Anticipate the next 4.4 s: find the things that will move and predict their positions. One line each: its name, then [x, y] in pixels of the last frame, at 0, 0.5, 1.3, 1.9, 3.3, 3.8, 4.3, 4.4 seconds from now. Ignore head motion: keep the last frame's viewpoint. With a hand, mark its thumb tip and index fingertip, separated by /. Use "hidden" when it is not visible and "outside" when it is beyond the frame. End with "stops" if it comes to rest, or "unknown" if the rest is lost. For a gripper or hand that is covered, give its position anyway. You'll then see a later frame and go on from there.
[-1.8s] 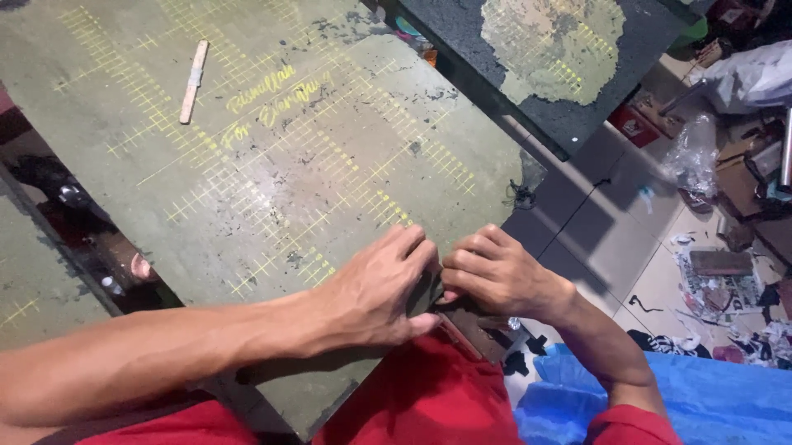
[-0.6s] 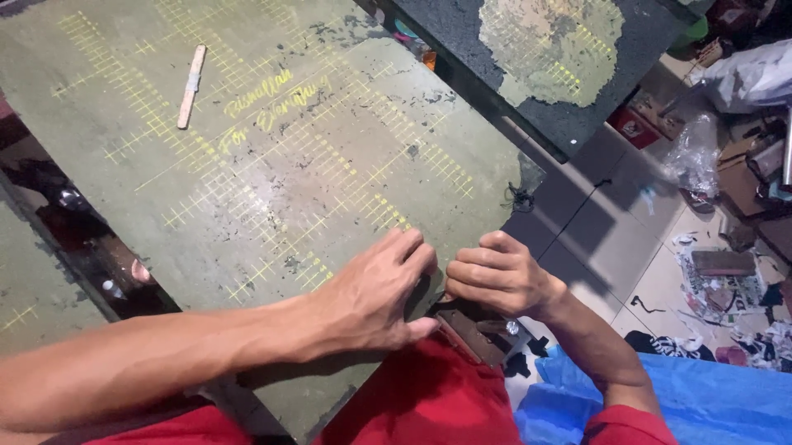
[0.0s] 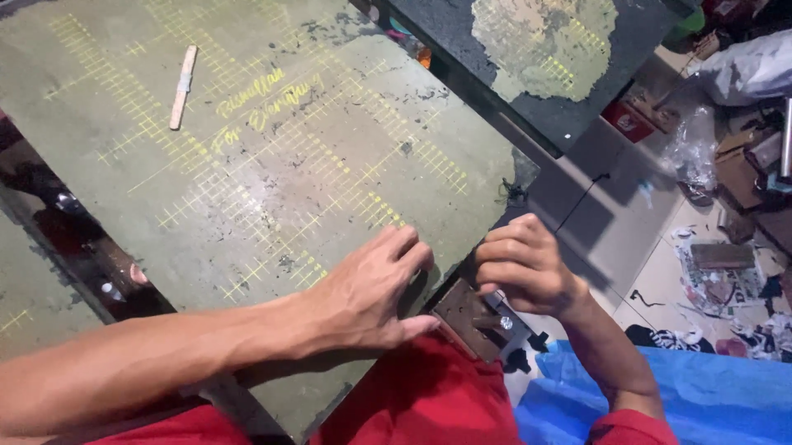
left hand: [433, 318]/[428, 266] [444, 316]/[446, 286] [428, 318]/[430, 308] [429, 327]/[419, 318] [424, 317]/[419, 312] [454, 331]/[424, 306] [428, 291]/[426, 286] [426, 291]/[425, 285]
right hand: [484, 292]/[474, 276] [476, 275]/[489, 262] [464, 267]/[477, 249] [475, 257]/[478, 251] [450, 287]/[471, 270] [517, 193]/[523, 185] [505, 204]/[514, 173] [510, 203]/[526, 166]

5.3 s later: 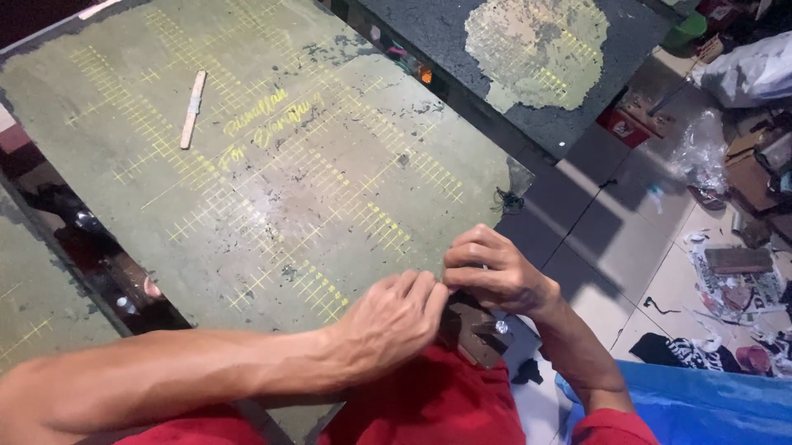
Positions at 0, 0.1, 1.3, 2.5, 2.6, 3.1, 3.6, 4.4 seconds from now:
left hand: [422, 299]/[426, 294] [435, 301]/[431, 292] [441, 290]/[419, 290] [444, 296]/[428, 280] [436, 301]/[419, 280] [434, 315]/[416, 302] [408, 324]/[418, 305] [397, 299]/[389, 292]
right hand: [449, 284]/[447, 279] [453, 283]/[444, 277] [446, 283]/[441, 281] [441, 282]/[436, 270] [440, 286]/[439, 272] [503, 266]/[510, 273] [515, 201]/[536, 200] [500, 217]/[505, 199]

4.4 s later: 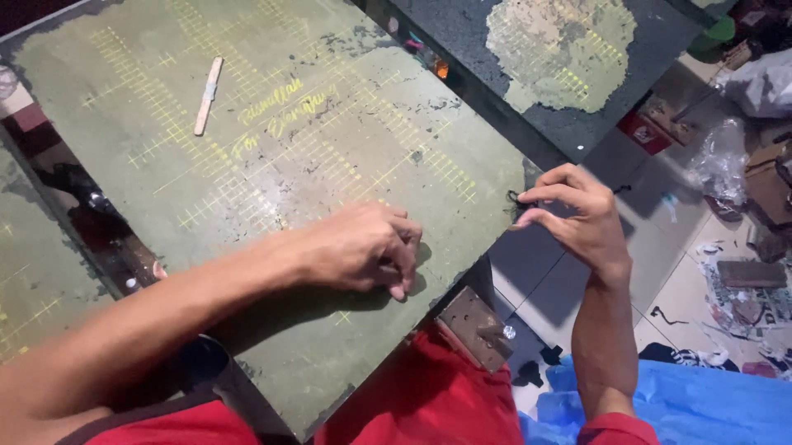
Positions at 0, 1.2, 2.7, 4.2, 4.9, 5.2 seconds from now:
left hand: [409, 295]/[401, 287] [422, 209]/[414, 213] [545, 205]/[544, 145] [539, 153]/[531, 157] [533, 159]/[530, 158] [532, 161]/[529, 158]
right hand: [518, 217]/[523, 200] [525, 221]/[513, 198] [519, 216]/[517, 198] [517, 227]/[517, 224] [527, 237]/[529, 209] [530, 213]/[523, 213]

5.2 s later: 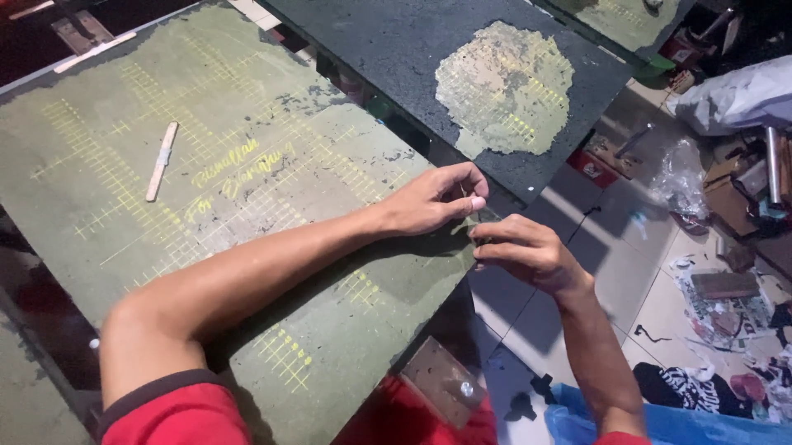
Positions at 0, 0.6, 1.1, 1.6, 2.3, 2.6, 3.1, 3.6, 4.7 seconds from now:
right hand: [482, 253]/[476, 252] [479, 255]/[481, 260] [482, 258]/[472, 255] [486, 252]/[482, 255] [481, 255]/[477, 253] [485, 251]/[483, 255] [481, 262]/[474, 236] [482, 254]/[476, 250] [491, 268]/[479, 260]

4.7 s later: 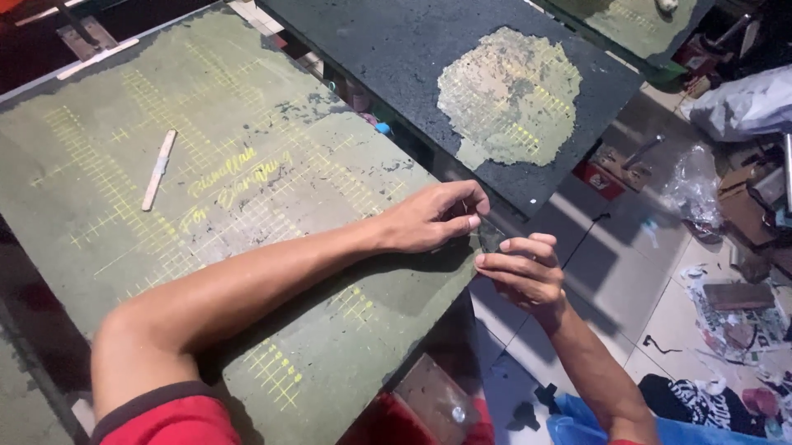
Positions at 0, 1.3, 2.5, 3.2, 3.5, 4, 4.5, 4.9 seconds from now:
left hand: [476, 221]/[480, 216] [476, 228]/[481, 220] [469, 213]/[479, 211] [468, 244]/[480, 242] [465, 245]/[489, 235] stops
right hand: [490, 282]/[477, 274] [483, 277]/[485, 260] [480, 267]/[476, 256] [484, 258]/[503, 232] [484, 259]/[484, 259] [483, 258]/[487, 260] [481, 262]/[481, 268] [487, 259]/[491, 267]

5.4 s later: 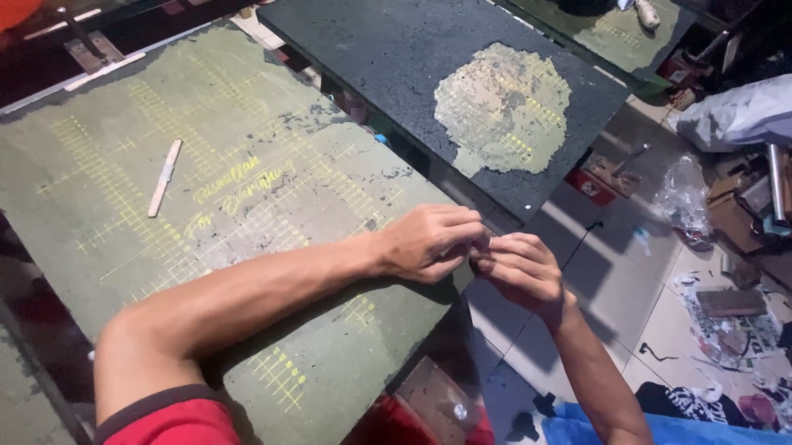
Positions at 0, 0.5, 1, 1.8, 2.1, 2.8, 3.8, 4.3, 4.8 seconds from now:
dark clump of peeled coating scraps: [474, 265] [493, 258] [493, 258] [493, 258] [493, 258] [493, 258] [493, 258] [496, 258] [501, 241]
left hand: [465, 246]/[483, 243] [468, 260]/[491, 252] [473, 273]/[474, 260] [464, 296]/[463, 255] [466, 297]/[472, 266] [474, 331]/[502, 301] [470, 329]/[499, 298] [485, 347]/[502, 328] [478, 323]/[495, 295]
right hand: [480, 266]/[478, 265] [501, 294]/[521, 249] [470, 244]/[475, 224] [474, 230]/[471, 222] [479, 231]/[470, 226] [476, 246]/[475, 227] [485, 228]/[474, 239] [478, 238]/[470, 236] [495, 215]/[497, 244]

